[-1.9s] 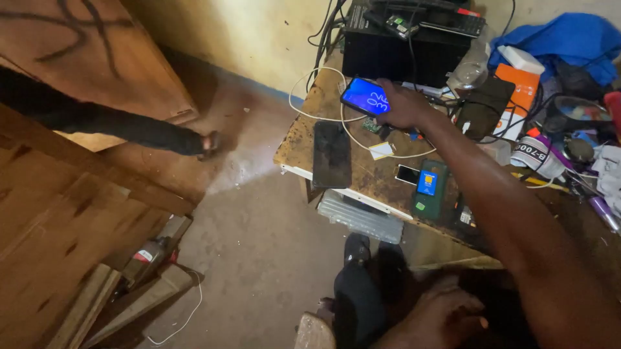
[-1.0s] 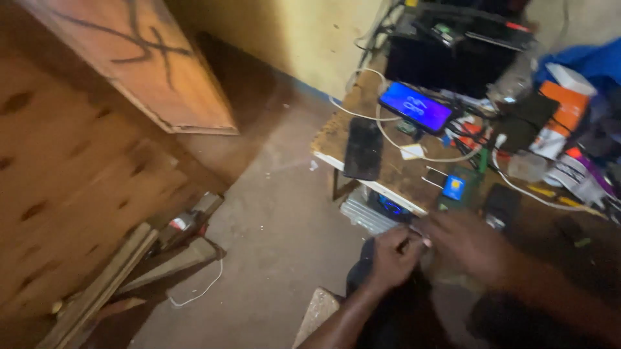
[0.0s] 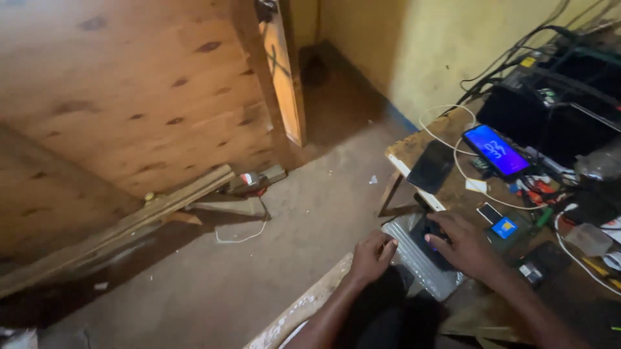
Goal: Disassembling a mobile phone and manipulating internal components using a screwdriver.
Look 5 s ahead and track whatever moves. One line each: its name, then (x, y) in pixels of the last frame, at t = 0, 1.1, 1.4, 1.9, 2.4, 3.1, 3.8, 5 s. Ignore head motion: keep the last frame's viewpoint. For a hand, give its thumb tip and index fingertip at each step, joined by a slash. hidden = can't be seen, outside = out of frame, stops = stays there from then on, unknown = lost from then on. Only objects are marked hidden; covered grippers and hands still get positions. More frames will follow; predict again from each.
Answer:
left hand: (396, 242)/(393, 244) (383, 242)/(381, 247) (383, 243)/(384, 241) (380, 245)/(385, 242) (378, 244)/(384, 243) (378, 244)/(384, 242) stops
right hand: (427, 237)/(426, 216) (393, 260)/(385, 241) (393, 260)/(387, 241) (392, 250)/(384, 237) (392, 255)/(384, 245) (391, 260)/(381, 245) (393, 264)/(379, 240) (395, 265)/(379, 236)

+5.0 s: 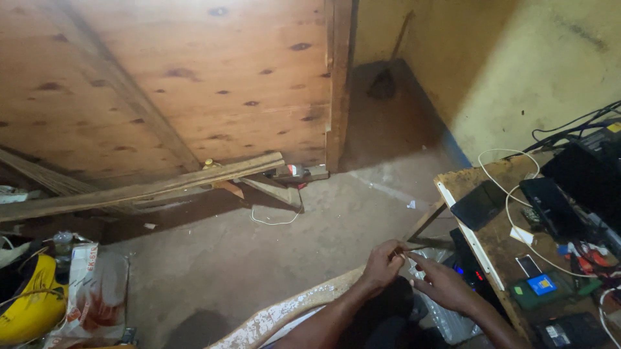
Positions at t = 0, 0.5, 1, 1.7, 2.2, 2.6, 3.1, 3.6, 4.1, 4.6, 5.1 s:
left hand: (400, 258)/(408, 254) (402, 258)/(409, 256) (404, 260)/(409, 258) (409, 263)/(406, 265) (410, 269)/(413, 265) (359, 334)/(362, 328) unknown
right hand: (414, 283)/(406, 252) (408, 288)/(403, 256) (406, 296)/(401, 277) (416, 328)/(403, 302) (423, 309)/(416, 285) (445, 279)/(441, 263) (482, 265)/(483, 254) (475, 260)/(474, 248) (530, 299)/(535, 283) (533, 311)/(543, 301) (532, 306)/(541, 295)

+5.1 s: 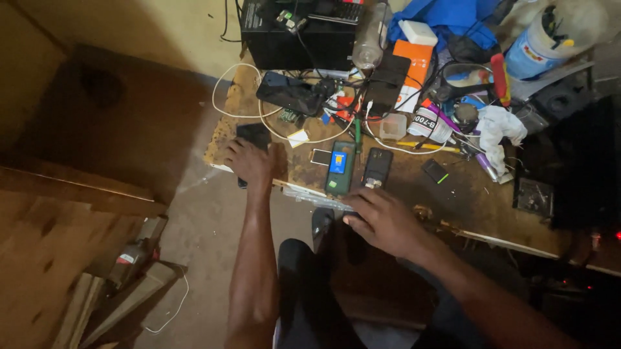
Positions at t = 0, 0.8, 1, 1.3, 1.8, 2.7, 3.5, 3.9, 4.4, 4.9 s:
black feature phone without back cover: (376, 169) (376, 169) (376, 169) (376, 169) (376, 169) (376, 169) (380, 179) (321, 197) (297, 188) (298, 187)
left hand: (276, 144)/(237, 139) (253, 174)/(236, 175) (237, 176)/(242, 176) (240, 178)/(244, 179) (240, 177)/(244, 178) (283, 197)/(275, 192) (355, 213)/(362, 213) (313, 196)/(321, 191) (274, 190)/(306, 185) (273, 187)/(306, 184)
right hand: (346, 219)/(344, 201) (341, 220)/(339, 204) (333, 221)/(332, 205) (321, 225)/(318, 207) (320, 225)/(316, 208) (431, 162)/(429, 156) (373, 211)/(381, 198) (337, 223)/(337, 213) (335, 196)/(339, 192) (339, 188)/(345, 189)

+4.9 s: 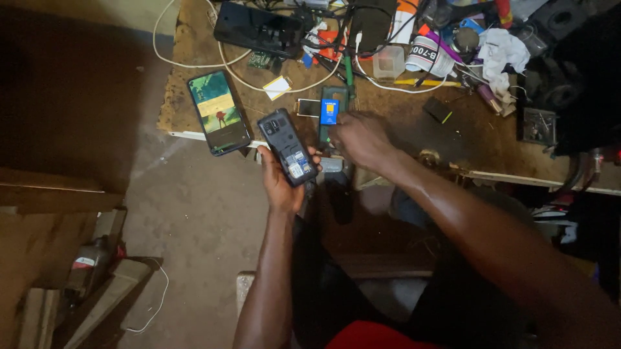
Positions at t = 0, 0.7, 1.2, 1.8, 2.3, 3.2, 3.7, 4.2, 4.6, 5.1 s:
black feature phone without back cover: (287, 147) (289, 148) (290, 149) (278, 150) (232, 151) (270, 148) (270, 151) (286, 149) stops
left hand: (260, 149)/(299, 140) (268, 146)/(303, 142) (270, 148)/(302, 142) (260, 150)/(287, 140) (223, 156)/(242, 130) (267, 150)/(284, 132) (268, 151)/(284, 133) (285, 147)/(302, 137) stops

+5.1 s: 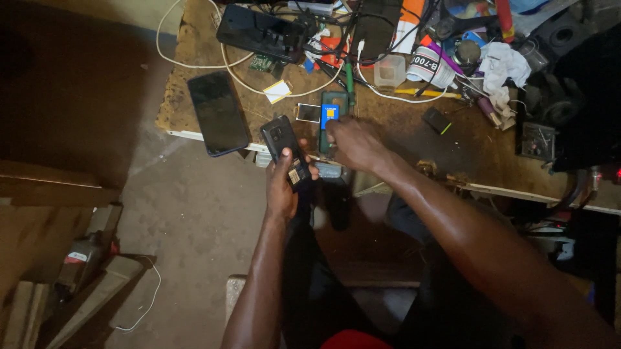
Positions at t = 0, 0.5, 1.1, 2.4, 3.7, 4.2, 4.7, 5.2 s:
black feature phone without back cover: (286, 153) (285, 152) (285, 152) (288, 151) (311, 163) (320, 165) stops
small green SIM card: hidden hidden hidden hidden (347, 152) (353, 168) (339, 169) hidden
left hand: (288, 150)/(304, 142) (287, 150)/(303, 141) (287, 149)/(303, 142) (288, 149)/(304, 144) (304, 163)/(334, 150) (298, 160)/(341, 149) (300, 159)/(339, 149) (301, 155)/(335, 150)
right hand: (338, 149)/(334, 142) (334, 151)/(331, 139) (337, 150)/(333, 141) (341, 153)/(333, 139) (351, 154)/(347, 145) (353, 169)/(345, 153) (345, 165)/(337, 160) (337, 169)/(328, 163)

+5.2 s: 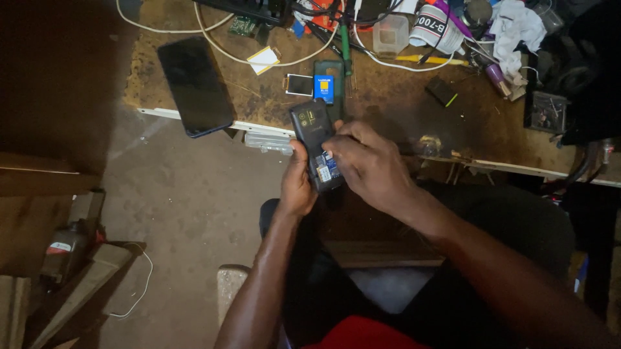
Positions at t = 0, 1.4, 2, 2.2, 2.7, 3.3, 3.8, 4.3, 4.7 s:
black feature phone without back cover: (317, 145) (308, 144) (311, 147) (311, 147) (309, 146) (305, 146) stops
left hand: (291, 135)/(329, 128) (280, 132)/(317, 120) (280, 130)/(323, 130) (282, 133)/(323, 126) (281, 136)/(325, 134) (278, 137)/(318, 126) (283, 137)/(320, 123) (283, 142)/(318, 120) (277, 137)/(314, 120)
right hand: (333, 150)/(322, 143) (329, 161)/(315, 152) (332, 157)/(322, 154) (331, 157)/(322, 154) (325, 162)/(323, 158) (331, 153)/(325, 146) (325, 160)/(321, 156) (324, 161)/(321, 156) (336, 151)/(325, 144)

